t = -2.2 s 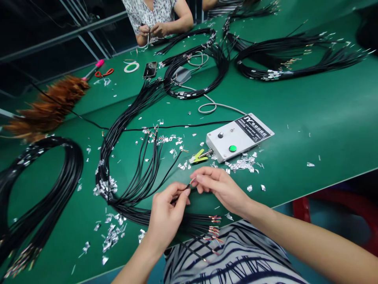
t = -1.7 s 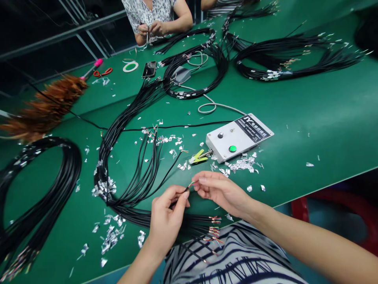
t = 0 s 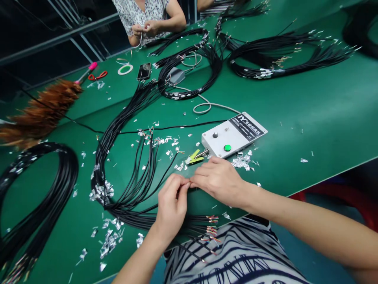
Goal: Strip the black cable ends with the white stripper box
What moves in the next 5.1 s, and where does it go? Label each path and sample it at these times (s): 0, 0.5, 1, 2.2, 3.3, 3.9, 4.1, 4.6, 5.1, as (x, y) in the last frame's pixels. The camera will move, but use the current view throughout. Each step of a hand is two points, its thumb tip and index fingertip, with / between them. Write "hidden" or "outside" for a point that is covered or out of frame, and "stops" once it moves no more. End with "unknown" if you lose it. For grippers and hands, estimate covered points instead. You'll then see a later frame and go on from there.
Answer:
black cable: (188, 183) (179, 164) (182, 162) (181, 162) (114, 148) (113, 162) stops
black cable: hidden hidden hidden hidden hidden (196, 212) (191, 211) (186, 189) (185, 188)
left hand: (186, 182)/(191, 189) (182, 164)/(182, 168) (185, 162)/(184, 166) (184, 162)/(183, 166) (123, 153)/(117, 156) (182, 206)/(188, 212) (181, 206)/(183, 215) (196, 186)/(199, 191) (195, 182)/(195, 187)
right hand: (191, 181)/(197, 183) (198, 152)/(199, 158) (199, 152)/(200, 158) (237, 158)/(234, 162) (203, 219)/(195, 220) (210, 216)/(206, 225) (212, 240)/(209, 240) (204, 179)/(199, 178) (204, 178)/(193, 176)

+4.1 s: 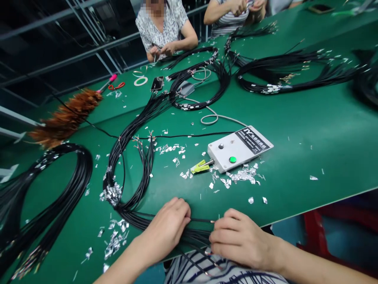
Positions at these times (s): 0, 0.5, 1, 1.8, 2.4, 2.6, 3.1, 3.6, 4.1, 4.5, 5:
black cable: (195, 220) (191, 197) (190, 196) (190, 196) (194, 190) (192, 188) (185, 176) (187, 173) (188, 173) (188, 174) (152, 181)
left hand: (186, 214)/(187, 223) (201, 195)/(203, 200) (200, 191)/(200, 196) (199, 191)/(198, 184) (195, 186)/(196, 190) (194, 185)/(195, 189) (189, 175)/(187, 179) (191, 170)/(188, 175) (191, 170)/(189, 175) (191, 171)/(188, 175) (134, 154)/(135, 160)
right hand: (215, 251)/(211, 251) (209, 189)/(204, 187) (209, 188)/(199, 185) (196, 188)/(196, 190) (203, 186)/(202, 191) (201, 189)/(201, 185) (205, 168)/(202, 164) (205, 161)/(205, 166) (210, 167)/(207, 161) (245, 168)/(237, 168) (223, 207)/(217, 205)

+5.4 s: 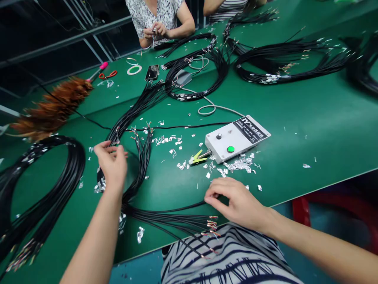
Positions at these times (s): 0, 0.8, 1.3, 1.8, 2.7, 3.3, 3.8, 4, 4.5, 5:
black cable: (153, 169) (165, 161) stops
black cable: (192, 206) (186, 187) (187, 184) (190, 185) (189, 178) (184, 165) (185, 165) (185, 166) (177, 166) (143, 167)
left hand: (125, 150)/(120, 147) (193, 183)/(193, 188) (192, 183)/(191, 188) (200, 180)/(202, 178) (194, 174)/(190, 180) (188, 161)/(185, 167) (188, 161)/(185, 166) (188, 161)/(185, 165) (183, 162)/(179, 166) (124, 155)/(123, 151)
right hand: (206, 196)/(208, 204) (204, 177)/(195, 175) (199, 178)/(197, 175) (194, 181)/(196, 185) (198, 173)/(196, 172) (200, 153)/(198, 160) (201, 155)/(198, 155) (225, 152)/(222, 152) (239, 156)/(236, 161) (216, 215)/(215, 213)

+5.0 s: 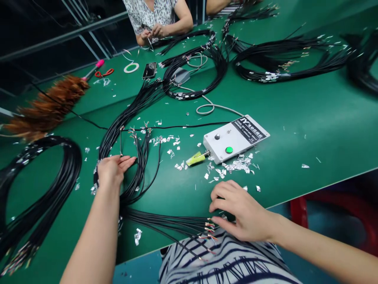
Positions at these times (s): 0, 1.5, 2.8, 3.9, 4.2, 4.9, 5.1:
black cable: (141, 167) (164, 174) stops
black cable: hidden (186, 184) (188, 182) (188, 182) (187, 178) (183, 165) (183, 165)
left hand: (121, 156)/(119, 152) (195, 180)/(189, 186) (193, 181)/(194, 182) (191, 180)/(191, 186) (188, 176)/(188, 182) (185, 164)/(184, 168) (187, 163)/(185, 167)
right hand: (214, 217)/(212, 215) (201, 186)/(190, 180) (190, 182)/(191, 187) (198, 179)/(200, 176) (197, 170)/(200, 172) (199, 153)/(201, 159) (199, 154)/(199, 158)

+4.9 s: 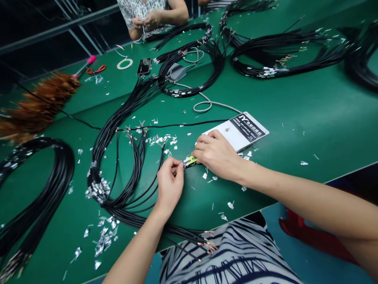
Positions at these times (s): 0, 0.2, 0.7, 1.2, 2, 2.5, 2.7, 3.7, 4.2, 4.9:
black cable: (181, 166) (181, 166) (180, 166) (173, 172) (182, 194) (175, 189) (171, 184) (175, 195) (177, 195) (179, 198)
left hand: (183, 164)/(182, 169) (184, 164)/(183, 168) (184, 164)/(182, 167) (181, 174)/(176, 172) (185, 194)/(186, 200) (178, 188)/(183, 194) (174, 185)/(179, 191) (176, 196)/(183, 205) (176, 198)/(183, 202) (178, 201)/(185, 206)
right hand: (196, 153)/(199, 158) (197, 154)/(197, 158) (235, 156)/(230, 158) (227, 169)/(220, 169) (196, 176)/(198, 182) (206, 173)/(204, 179) (207, 174)/(203, 180) (180, 192)/(181, 192) (190, 178)/(190, 181) (191, 186)/(186, 193)

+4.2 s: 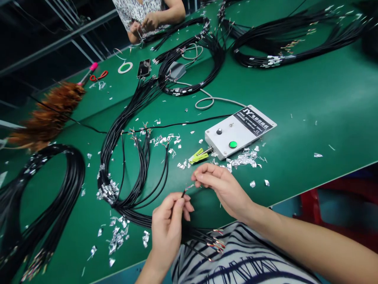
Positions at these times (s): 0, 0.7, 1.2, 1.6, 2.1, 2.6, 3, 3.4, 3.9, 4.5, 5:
black cable: (183, 194) (185, 197) (183, 196) (187, 198) (192, 204) (128, 176) hidden hidden hidden hidden hidden
black cable: hidden hidden hidden hidden hidden hidden hidden (184, 227) (196, 196) (197, 192) (192, 186)
left hand: (182, 197)/(190, 201) (185, 200)/(192, 205) (182, 199)/(190, 203) (187, 201)/(194, 208) (192, 204)/(196, 215) (113, 161)/(119, 165) (169, 201)/(177, 197) (172, 223)/(175, 230) (204, 193)/(210, 196) (200, 191)/(202, 194) (194, 180)/(193, 183)
right hand: (195, 177)/(195, 180) (197, 185)/(192, 191) (195, 196)/(194, 201) (194, 185)/(189, 188) (197, 195)/(199, 197) (211, 175)/(209, 179) (215, 185)/(213, 189) (209, 195)/(206, 201) (210, 183)/(205, 190) (203, 193)/(204, 190) (199, 185)/(201, 191)

